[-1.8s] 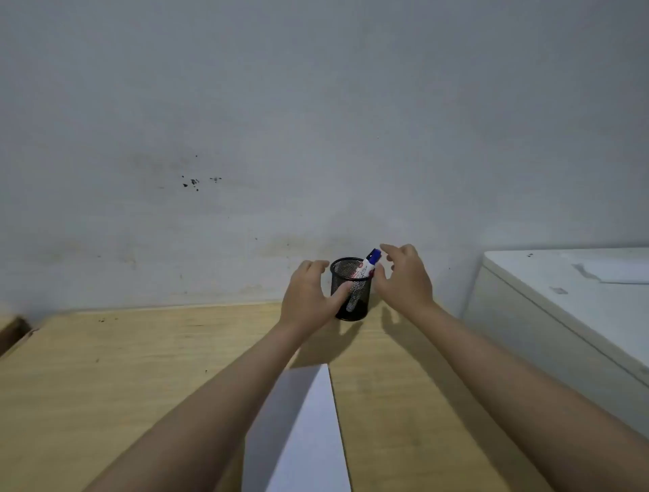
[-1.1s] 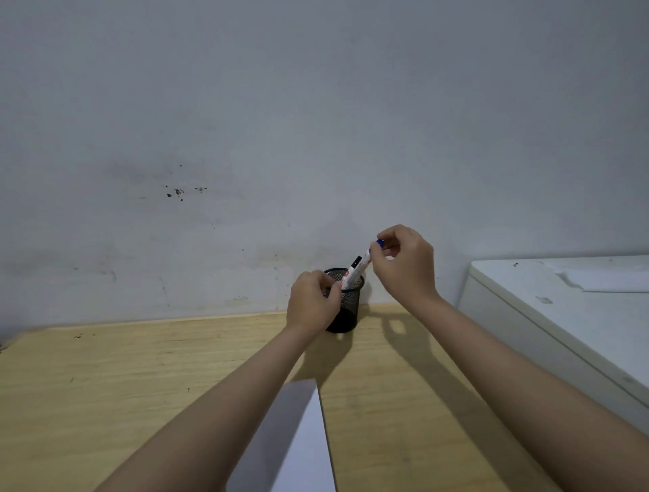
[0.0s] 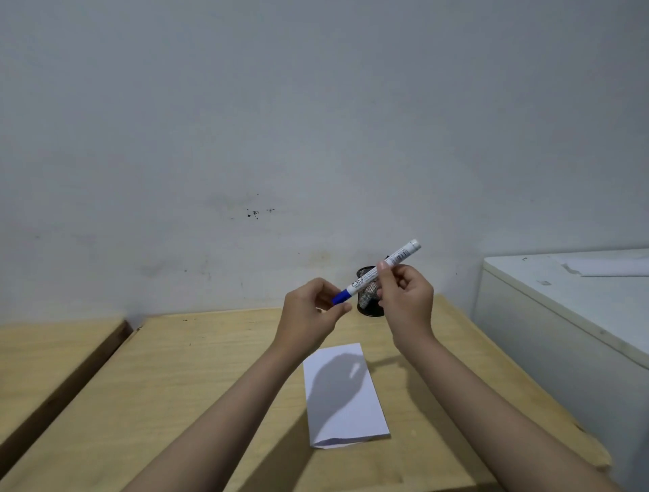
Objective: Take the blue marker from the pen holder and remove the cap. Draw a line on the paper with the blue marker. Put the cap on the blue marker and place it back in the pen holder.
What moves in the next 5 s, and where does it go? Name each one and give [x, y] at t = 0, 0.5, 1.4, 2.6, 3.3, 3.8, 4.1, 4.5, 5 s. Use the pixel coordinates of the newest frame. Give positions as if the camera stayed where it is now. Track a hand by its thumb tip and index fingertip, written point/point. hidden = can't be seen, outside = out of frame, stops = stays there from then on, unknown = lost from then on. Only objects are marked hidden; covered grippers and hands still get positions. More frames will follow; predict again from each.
blue marker: [376, 273] [391, 279] [381, 310] [335, 337] [344, 333] [357, 330] [366, 302] [368, 304] [354, 303]
blue marker cap: [341, 297] [341, 307] [311, 334] [310, 332] [310, 332] [312, 330] [313, 308] [326, 308] [318, 304]
left hand: [350, 304]/[343, 298] [338, 311]/[343, 316] [314, 340]/[309, 332] [312, 367]/[304, 352] [312, 366]/[304, 352] [310, 334]/[321, 328] [308, 310]/[310, 306] [321, 308]/[324, 307] [312, 303]/[315, 302]
right hand: [382, 261]/[377, 277] [362, 283]/[357, 291] [353, 314]/[354, 319] [309, 337]/[323, 343] [319, 325]/[329, 336] [341, 315]/[342, 323] [351, 285]/[354, 299] [348, 289]/[357, 308] [351, 285]/[337, 324]

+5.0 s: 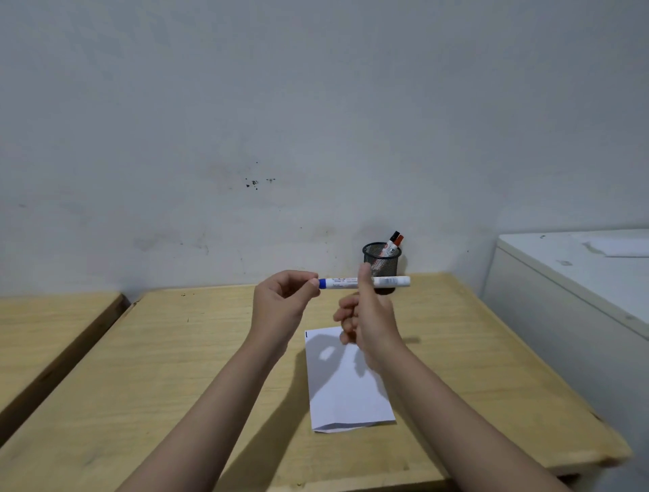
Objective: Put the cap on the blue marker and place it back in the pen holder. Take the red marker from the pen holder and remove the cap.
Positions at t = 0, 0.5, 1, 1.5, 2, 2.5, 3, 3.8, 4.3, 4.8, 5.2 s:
blue marker: [360, 283] [370, 259] [400, 233] [388, 256] stops
red marker: [387, 256] [387, 256] [387, 256] [386, 247] [385, 237] [351, 272] [374, 316] [440, 321] [439, 316] [394, 302] [347, 316]
blue marker cap: [320, 284] [363, 244] [412, 214] [402, 235] [398, 239] stops
red marker cap: [399, 240] [399, 240] [398, 233] [397, 223] [396, 213] [377, 302] [341, 365] [353, 351] [316, 313] stops
left hand: [315, 283]/[317, 281] [352, 244]/[347, 242] [381, 248]/[372, 244] [380, 251]/[369, 252] [371, 244]/[369, 245] [368, 286]/[356, 276] [361, 352]/[349, 338] [347, 352]/[358, 354] [317, 323]/[315, 306] [317, 337]/[306, 323] [319, 349]/[305, 329]
right hand: [357, 264]/[341, 305] [366, 258]/[369, 228] [406, 221]/[414, 208] [399, 238]/[404, 240] [394, 217]/[391, 210] [376, 314]/[379, 300] [368, 313]/[371, 331] [407, 314]/[398, 325] [409, 311]/[403, 320] [352, 290]/[363, 299] [319, 308]/[330, 316]

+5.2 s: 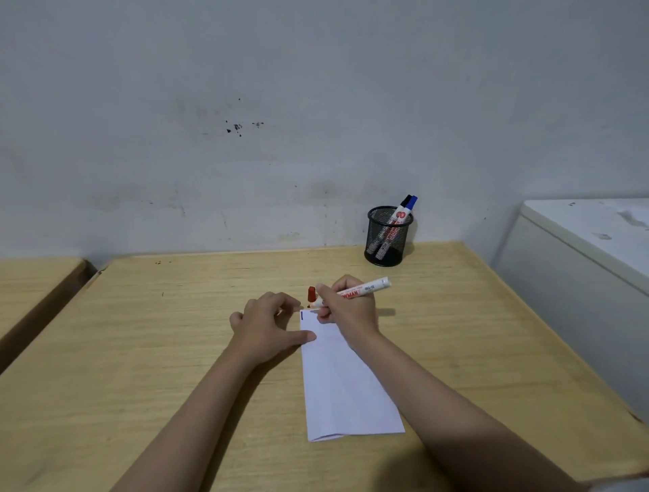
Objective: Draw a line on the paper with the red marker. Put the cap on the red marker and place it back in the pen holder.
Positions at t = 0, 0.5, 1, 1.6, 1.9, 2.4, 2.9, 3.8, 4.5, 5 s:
red marker: [350, 293] [343, 293] [340, 295] [346, 293] [364, 289] [406, 269] [414, 268] [369, 256] [391, 229] hidden
red marker cap: [311, 294] [311, 294] [311, 294] [311, 294] [311, 294] [325, 269] [346, 270] hidden [413, 208] hidden
left hand: [317, 332]/[301, 308] [317, 332]/[303, 313] [314, 329]/[303, 311] [315, 330]/[302, 312] [311, 320]/[303, 284] [322, 265]/[323, 264] [341, 267]/[345, 267] [363, 243]/[359, 243] [382, 218]/[368, 217] [392, 216]/[378, 213]
right hand: [318, 284]/[331, 295] [314, 286]/[327, 296] [315, 291]/[326, 299] [322, 291]/[334, 298] [342, 266]/[350, 284] [377, 239]/[387, 257] [375, 242]/[390, 266] [367, 268]/[373, 255] [405, 207]/[420, 208] [397, 198]/[409, 192]

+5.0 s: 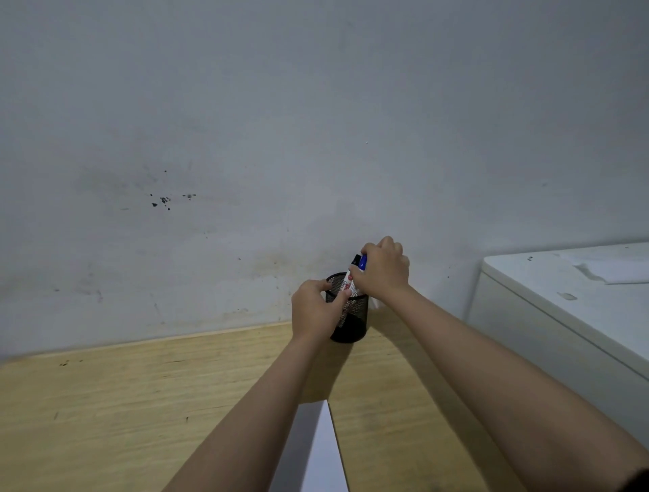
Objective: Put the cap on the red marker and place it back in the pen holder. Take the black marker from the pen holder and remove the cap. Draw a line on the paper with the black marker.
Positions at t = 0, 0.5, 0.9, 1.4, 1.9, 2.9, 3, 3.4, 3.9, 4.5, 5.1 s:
black marker: [346, 285] [340, 281] [334, 275] [334, 320] [337, 361] [371, 356] [369, 360] [359, 371] [315, 383] [292, 399] [290, 398]
black marker cap: [356, 261] [346, 257] [366, 282] [327, 329] [260, 411] [254, 395] [256, 397] [258, 391] [257, 400] stops
left hand: [348, 288]/[334, 284] [347, 286]/[331, 287] [336, 280]/[338, 278] [304, 365]/[299, 364] [269, 409]/[266, 399] [250, 391]/[258, 379] [252, 384]/[267, 375] [261, 397]/[262, 370] [251, 461]/[239, 429] [251, 468]/[244, 423] [252, 465]/[244, 423]
right hand: [353, 265]/[366, 256] [339, 261]/[342, 251] [361, 285]/[367, 281] [350, 340]/[356, 335] [321, 341]/[323, 361] [336, 340]/[334, 357] [334, 348]/[333, 364] [325, 367]/[327, 375] [274, 373]/[291, 381] [269, 393]/[283, 405] [267, 400]/[282, 406]

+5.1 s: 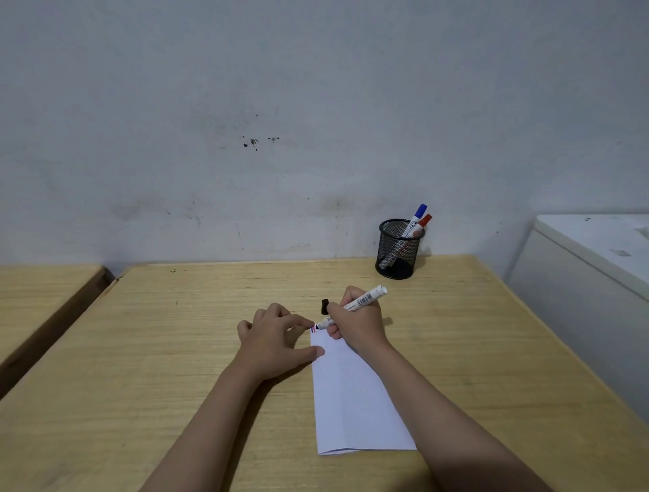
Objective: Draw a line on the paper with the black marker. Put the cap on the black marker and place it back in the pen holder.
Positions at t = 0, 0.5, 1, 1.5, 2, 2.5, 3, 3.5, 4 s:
black marker: [353, 306] [374, 302] [385, 293] [418, 274] [424, 261] [377, 262] [429, 213] [422, 216] [412, 235]
black marker cap: [324, 306] [324, 306] [324, 295] [341, 271] [356, 264] [339, 259] [434, 171] [436, 192] [429, 217]
left hand: [324, 347]/[315, 322] [324, 342]/[314, 306] [330, 304]/[334, 298] [337, 274]/[339, 265] [354, 267]/[355, 259] [344, 253]/[337, 247] [373, 212]/[364, 221] [398, 228]/[384, 230] [402, 227]/[383, 229]
right hand: [333, 308]/[346, 311] [349, 295]/[361, 303] [361, 280]/[369, 288] [383, 251]/[399, 266] [379, 241]/[404, 258] [357, 260]/[376, 277] [427, 193]/[437, 156] [424, 205]/[434, 186] [415, 219]/[436, 200]

